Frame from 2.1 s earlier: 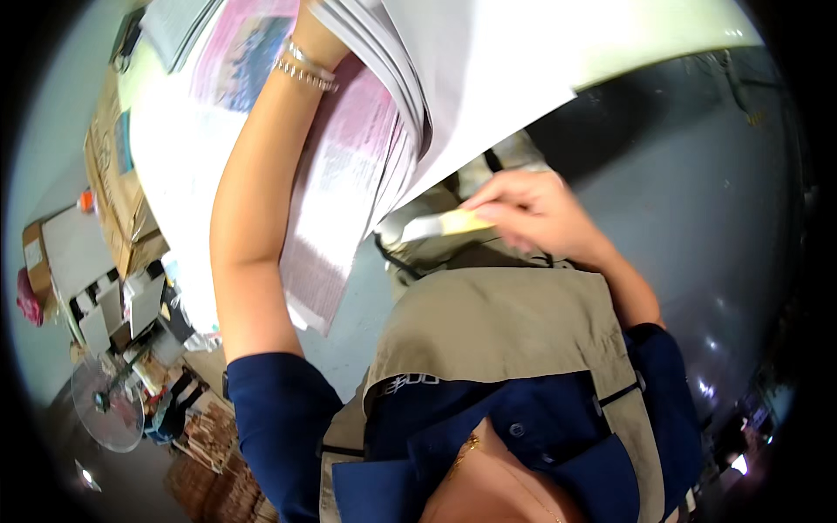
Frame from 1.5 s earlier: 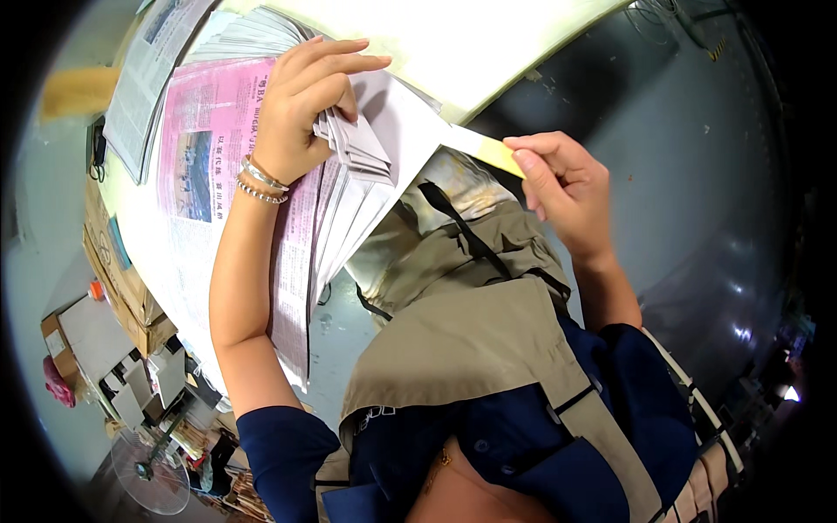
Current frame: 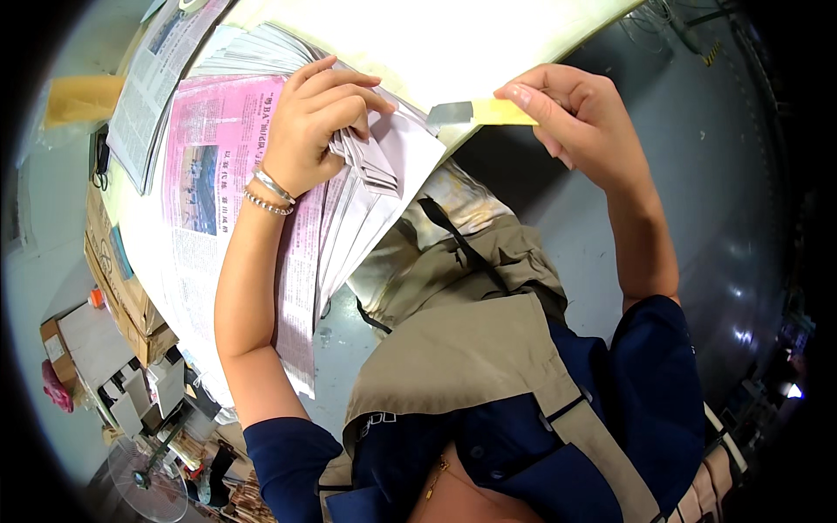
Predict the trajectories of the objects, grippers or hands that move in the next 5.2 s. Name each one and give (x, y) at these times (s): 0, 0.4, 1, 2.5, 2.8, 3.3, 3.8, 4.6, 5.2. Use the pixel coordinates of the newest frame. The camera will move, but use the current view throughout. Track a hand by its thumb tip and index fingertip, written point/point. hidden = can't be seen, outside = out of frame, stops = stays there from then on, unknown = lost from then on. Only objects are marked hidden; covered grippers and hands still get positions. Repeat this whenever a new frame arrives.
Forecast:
yellow-handled knife: (487, 112) (488, 121) (482, 134) (356, 327) (516, 178) (431, 172) (493, 134) (474, 135) (484, 129)
stack of newspapers with pink top page: (290, 192) (293, 192) (296, 195) (281, 236) (295, 215) (285, 203) (292, 195) stops
left hand: (336, 134)/(344, 134) (336, 134)/(347, 133) (334, 130)/(357, 124) (227, 84)/(257, 98) (325, 120)/(304, 125) (349, 129)/(327, 130) (346, 134)/(334, 137) (351, 130)/(338, 139) (356, 131)/(338, 141)
right hand: (518, 87)/(501, 99) (498, 98)/(494, 109) (489, 114)/(485, 125) (367, 322)/(363, 316) (519, 186)/(490, 194) (441, 173)/(397, 175) (521, 138)/(503, 124) (501, 140)/(479, 125) (515, 136)/(490, 113)

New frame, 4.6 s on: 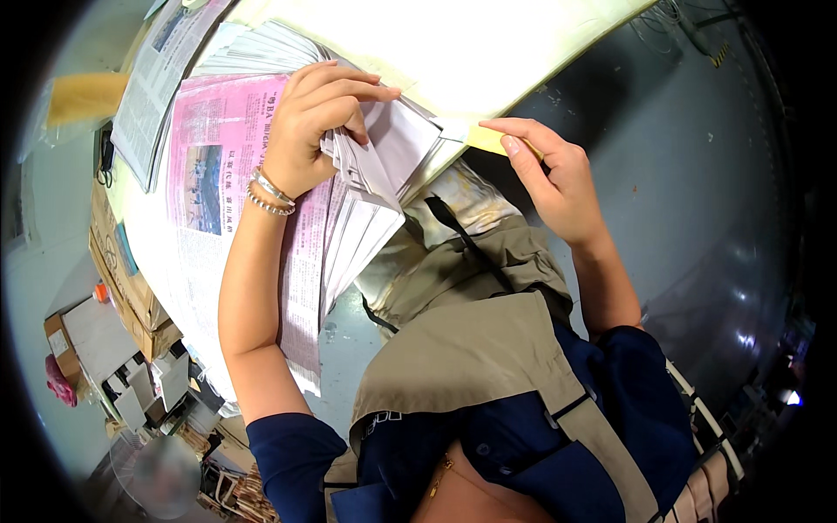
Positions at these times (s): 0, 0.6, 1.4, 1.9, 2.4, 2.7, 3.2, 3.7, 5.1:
yellow-handled knife: (484, 137) (494, 132) (494, 134) (493, 135) (498, 126) (489, 98) (474, 117) (410, 195) (498, 134)
stack of newspapers with pink top page: (296, 196) (299, 194) (298, 197) (297, 198) (298, 199) (300, 197) (299, 199) (276, 208) (300, 194)
left hand: (359, 130)/(345, 139) (363, 131)/(345, 141) (362, 130)/(344, 142) (357, 128)/(344, 142) (354, 128)/(346, 138) (347, 127)/(351, 133) (353, 124)/(352, 135) (245, 103)/(245, 123) (355, 135)/(339, 136)
right hand: (511, 143)/(489, 126) (526, 140)/(501, 116) (526, 143)/(499, 118) (526, 141)/(498, 119) (522, 120)/(497, 107) (500, 81)/(478, 91) (481, 102)/(460, 110) (423, 186)/(404, 191) (524, 142)/(504, 127)

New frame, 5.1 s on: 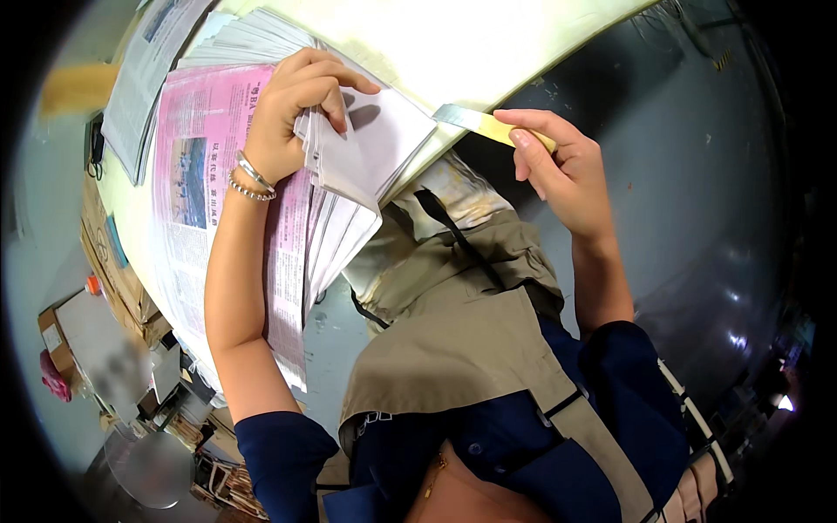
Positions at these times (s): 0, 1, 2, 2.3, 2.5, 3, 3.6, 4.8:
yellow-handled knife: (492, 127) (462, 140) (465, 138) (483, 106) (475, 101) (455, 88) (455, 120) (407, 260)
stack of newspapers with pink top page: (285, 187) (283, 189) (284, 190) (286, 189) (286, 188) (291, 189) (292, 188) (271, 215)
left hand: (343, 126)/(326, 127) (330, 128)/(334, 126) (353, 138)/(332, 124) (354, 131)/(337, 120) (331, 123)/(343, 121) (332, 113)/(355, 112) (338, 118)/(349, 113) (326, 112)/(308, 115)
right hand: (519, 136)/(499, 120) (490, 149)/(468, 130) (494, 146)/(472, 127) (514, 104)/(490, 94) (496, 83)/(473, 85) (454, 66)/(446, 83) (458, 103)/(442, 115) (415, 259)/(404, 256)

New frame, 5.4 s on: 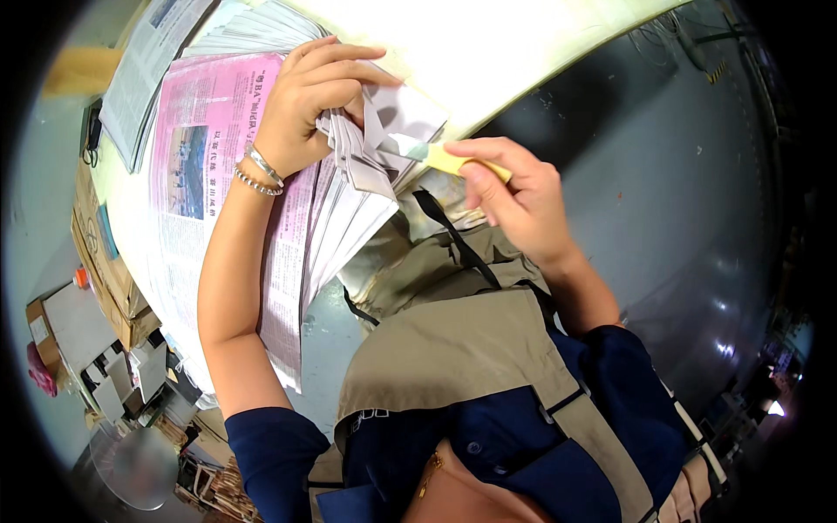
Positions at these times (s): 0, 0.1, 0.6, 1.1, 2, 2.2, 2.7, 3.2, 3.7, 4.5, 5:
yellow-handled knife: (445, 158) (452, 154) (481, 139) (484, 133) (490, 85) (484, 77) (466, 95) (456, 124) (349, 260) (452, 214) (482, 132)
stack of newspapers with pink top page: (288, 180) (289, 180) (291, 181) (292, 182) (294, 181) (293, 181) (295, 181) (297, 183) (272, 204) (276, 197) (290, 185)
left hand: (333, 112)/(347, 119) (323, 112)/(347, 113) (346, 115)/(345, 121) (334, 114)/(348, 120) (340, 106)/(358, 116) (331, 119)/(354, 117) (335, 118)/(359, 113) (342, 111)/(366, 112) (266, 74)/(273, 85) (345, 99)/(334, 104) (328, 108)/(349, 109)
right hand: (473, 167)/(455, 147) (481, 162)/(464, 142) (508, 149)/(493, 128) (505, 145)/(493, 123) (502, 62)/(484, 70) (496, 52)/(477, 64) (467, 73)/(455, 89) (458, 109)/(443, 121) (353, 255)/(345, 260) (468, 205)/(451, 204) (502, 135)/(484, 121)

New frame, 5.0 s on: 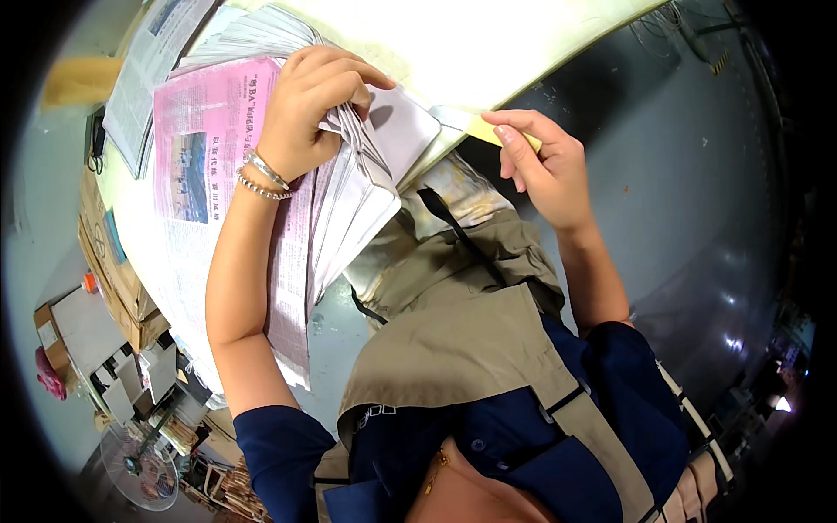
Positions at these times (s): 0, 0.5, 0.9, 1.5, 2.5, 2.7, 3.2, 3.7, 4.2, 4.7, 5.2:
yellow-handled knife: (483, 129) (479, 131) (489, 128) (489, 125) (471, 127) (471, 126) (483, 98) (479, 95) (467, 106) (442, 153) (335, 286)
stack of newspapers with pink top page: (293, 187) (290, 186) (291, 187) (292, 187) (291, 189) (291, 189) (296, 186) (297, 185) (299, 185) (297, 185) (269, 224)
left hand: (329, 110)/(349, 111) (325, 116)/(344, 118) (356, 125)/(339, 122) (363, 129)/(339, 122) (359, 129)/(339, 125) (356, 130)/(339, 127) (338, 119)/(351, 120) (336, 118)/(352, 118) (331, 116)/(360, 116) (345, 113)/(358, 113) (242, 66)/(258, 76)
right hand: (503, 132)/(485, 119) (497, 133)/(481, 120) (515, 128)/(497, 115) (512, 125)/(494, 114) (496, 127)/(477, 116) (496, 125)/(478, 115) (494, 72)/(477, 82) (481, 72)/(467, 88) (464, 87)/(456, 103) (443, 141)/(432, 149) (341, 283)/(335, 281)

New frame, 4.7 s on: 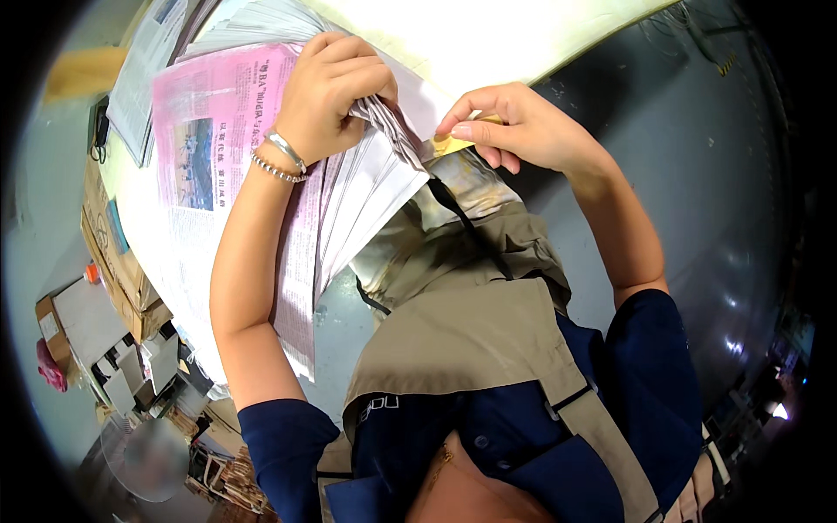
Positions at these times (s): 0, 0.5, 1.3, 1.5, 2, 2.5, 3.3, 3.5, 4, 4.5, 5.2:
yellow-handled knife: (452, 143) (341, 276) (502, 174) (514, 145) (453, 167) (484, 144) (498, 81) (497, 73) (491, 72) (488, 89) (378, 224)
stack of newspapers with pink top page: (305, 173) (275, 212) (288, 188) (295, 178) (299, 171) (299, 175) (301, 176) (302, 175) (303, 175) (303, 174) (283, 193)
left hand: (354, 101)/(368, 100) (250, 52)/(266, 62) (370, 118)/(350, 112) (354, 112)/(354, 113) (342, 106)/(357, 111) (348, 111)/(360, 114) (352, 114)/(359, 113) (353, 109)/(365, 109) (341, 107)/(378, 105) (345, 105)/(381, 104) (317, 84)/(305, 92)
right hand: (453, 129)/(442, 138) (347, 273)/(341, 271) (526, 177)/(500, 168) (541, 148)/(519, 133) (489, 172)/(466, 149) (512, 162)/(497, 136) (524, 68)/(499, 70) (502, 47)/(486, 64) (488, 46)/(480, 65) (488, 71)/(478, 83) (383, 226)/(375, 225)

